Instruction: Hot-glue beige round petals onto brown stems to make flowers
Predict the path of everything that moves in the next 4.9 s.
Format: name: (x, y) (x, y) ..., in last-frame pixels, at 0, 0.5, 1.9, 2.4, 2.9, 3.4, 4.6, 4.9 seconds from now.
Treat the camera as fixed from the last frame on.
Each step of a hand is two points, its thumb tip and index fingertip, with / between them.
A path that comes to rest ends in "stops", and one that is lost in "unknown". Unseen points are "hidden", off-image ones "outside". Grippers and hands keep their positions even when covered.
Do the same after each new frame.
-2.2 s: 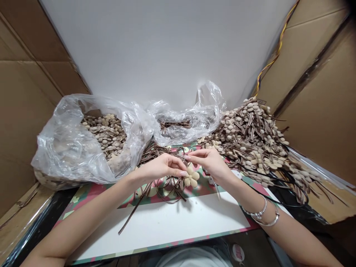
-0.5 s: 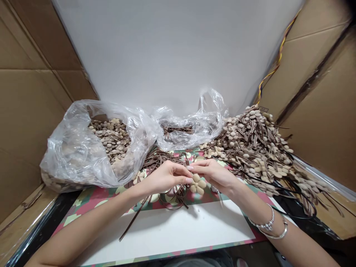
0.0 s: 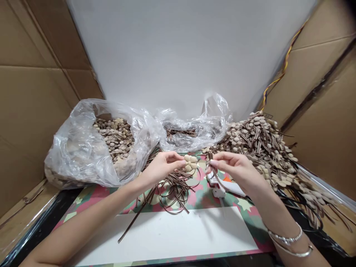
beige round-petal flower: (191, 163) (192, 163) (190, 163) (191, 164) (189, 165) (192, 165) (196, 175) (198, 173)
folded brown ribbon stem: (214, 174) (200, 187) (196, 187) (197, 187) (195, 188) (193, 183) (193, 190) (195, 191)
left hand: (188, 162)/(187, 164) (188, 163)/(186, 164) (191, 168)/(190, 164) (192, 170)/(191, 165) (193, 170)/(192, 165) (190, 163)/(194, 164) (201, 189)/(207, 190) (201, 197)/(210, 204)
right hand: (211, 162)/(209, 164) (196, 172)/(206, 168) (196, 174)/(202, 168) (196, 172)/(198, 172) (194, 172)/(194, 173) (201, 165)/(198, 166) (200, 169)/(198, 170) (202, 167)/(200, 168)

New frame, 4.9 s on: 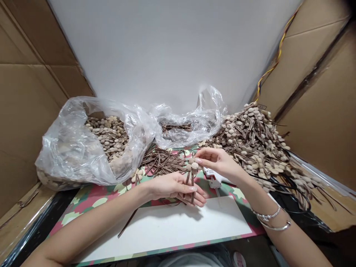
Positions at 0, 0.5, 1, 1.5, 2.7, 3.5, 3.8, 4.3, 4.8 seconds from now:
beige round-petal flower: (192, 167) (195, 163) (196, 169) (188, 160) (180, 149) (190, 170) (192, 178) (190, 166) (191, 169)
folded brown ribbon stem: (190, 184) (192, 181) (198, 184) (191, 180) (182, 168) (188, 159) (187, 163) (185, 180) (185, 181)
left hand: (196, 190)/(206, 196) (197, 192)/(207, 201) (197, 194)/(201, 197) (186, 161)/(187, 160) (176, 148)/(177, 147) (186, 175)/(188, 160) (187, 173)/(193, 169) (188, 168)/(191, 167) (188, 168)/(191, 171)
right hand: (197, 160)/(195, 162) (199, 158)/(196, 159) (198, 163)/(193, 163) (193, 159)/(190, 166) (184, 181)/(182, 182) (194, 166)/(194, 159) (193, 172)/(191, 163) (193, 167)/(191, 162) (194, 170)/(191, 176)

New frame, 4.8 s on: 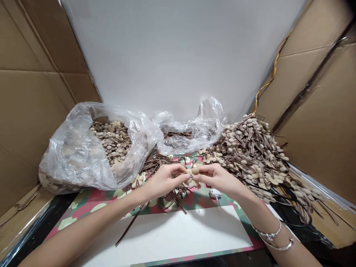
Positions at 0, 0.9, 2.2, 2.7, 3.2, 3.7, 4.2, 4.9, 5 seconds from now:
white hot glue gun: (214, 191) (214, 191) (214, 191) (214, 191) (214, 191) (217, 190) (207, 191) (191, 193) (192, 194)
beige round-petal flower: hidden hidden hidden hidden hidden (123, 145) (174, 172) (177, 179) (177, 179)
left hand: (190, 175)/(192, 178) (191, 178)/(193, 174) (116, 164)/(121, 162) unknown
right hand: (195, 177)/(193, 183) (200, 171)/(193, 175) outside (211, 167)/(192, 161) (232, 189)/(218, 182) (236, 195)/(226, 182) unknown

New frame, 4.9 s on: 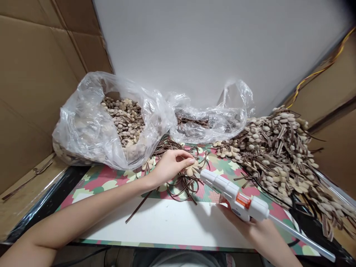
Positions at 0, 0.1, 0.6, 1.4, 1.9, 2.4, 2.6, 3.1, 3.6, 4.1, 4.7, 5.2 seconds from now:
white hot glue gun: (235, 197) (234, 197) (233, 195) (236, 198) (238, 202) (239, 198) (239, 198) (241, 201) (242, 201) (236, 180) (243, 187) (243, 187)
beige round-petal flower: (192, 169) (192, 169) (194, 170) (194, 169) (194, 167) (195, 171) (195, 170) (194, 169) (194, 168) (185, 153) (179, 148) (192, 161)
left hand: (195, 160)/(195, 162) (195, 161)/(196, 162) (196, 161)/(197, 163) (197, 161)/(197, 162) (197, 159)/(197, 160) (197, 161)/(198, 163) (197, 160)/(197, 162) (197, 159)/(197, 161) (197, 160)/(198, 161) (185, 148)/(188, 146) (181, 143)/(181, 145) (194, 156)/(194, 157)
right hand: (222, 204)/(223, 206) (223, 204)/(223, 205) (226, 209)/(221, 206) (228, 213)/(223, 209) (234, 224)/(225, 215) (233, 216)/(225, 209) (233, 214)/(225, 208) (235, 224)/(225, 214) (239, 216)/(227, 210) (238, 190)/(239, 181) (209, 180)/(207, 178) (219, 170)/(222, 172)

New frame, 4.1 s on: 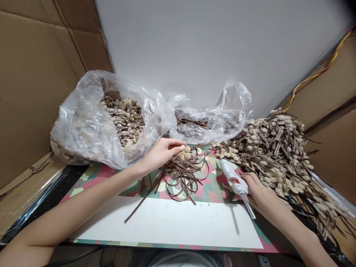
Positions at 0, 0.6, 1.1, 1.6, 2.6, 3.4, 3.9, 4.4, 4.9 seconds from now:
white hot glue gun: (235, 180) (247, 186) stops
beige round-petal flower: (185, 153) (179, 148) (192, 160) (220, 180) (215, 180) (216, 183) (206, 159) (204, 170) (208, 163)
folded brown ribbon stem: hidden hidden (212, 171) (214, 163) (211, 164) (212, 167) (221, 182) (215, 186) (220, 178)
left hand: (185, 148)/(188, 146) (181, 143)/(181, 145) (194, 156)/(194, 157) (225, 176)/(217, 184) (221, 175)/(212, 180) (221, 181)/(212, 188) (209, 155)/(203, 159) (208, 162)/(205, 168) (209, 160)/(213, 161)
right hand: (236, 190)/(238, 181) (208, 180)/(206, 178) (219, 170)/(221, 172) (217, 165)/(218, 164) (214, 161)/(210, 161) (214, 157)/(210, 159) (215, 165)/(210, 166) (213, 170)/(209, 171) (220, 162)/(215, 162)

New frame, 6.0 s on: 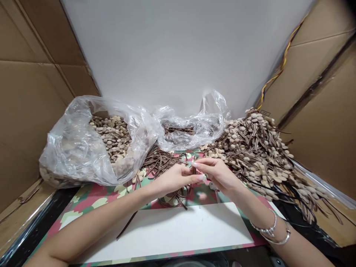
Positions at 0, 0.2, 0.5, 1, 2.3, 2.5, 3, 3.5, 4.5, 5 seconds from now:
folded brown ribbon stem: (192, 176) (192, 184) (195, 181) (196, 179) (204, 169) (200, 171) (197, 182) stops
left hand: (202, 177)/(203, 181) (203, 176)/(207, 189) (204, 183)/(207, 191) (206, 189)/(208, 196) (200, 188)/(192, 194) (202, 177)/(200, 178) (201, 175)/(196, 188) (200, 180)/(198, 191) (199, 180)/(199, 185) (200, 181)/(199, 189)
right hand: (195, 165)/(193, 166) (194, 167)/(192, 167) (196, 163)/(195, 164) (198, 162)/(196, 165) (207, 156)/(204, 159) (201, 161)/(198, 164) (201, 166)/(192, 157) (207, 154)/(200, 151) (199, 173)/(193, 173) (197, 170)/(195, 175)

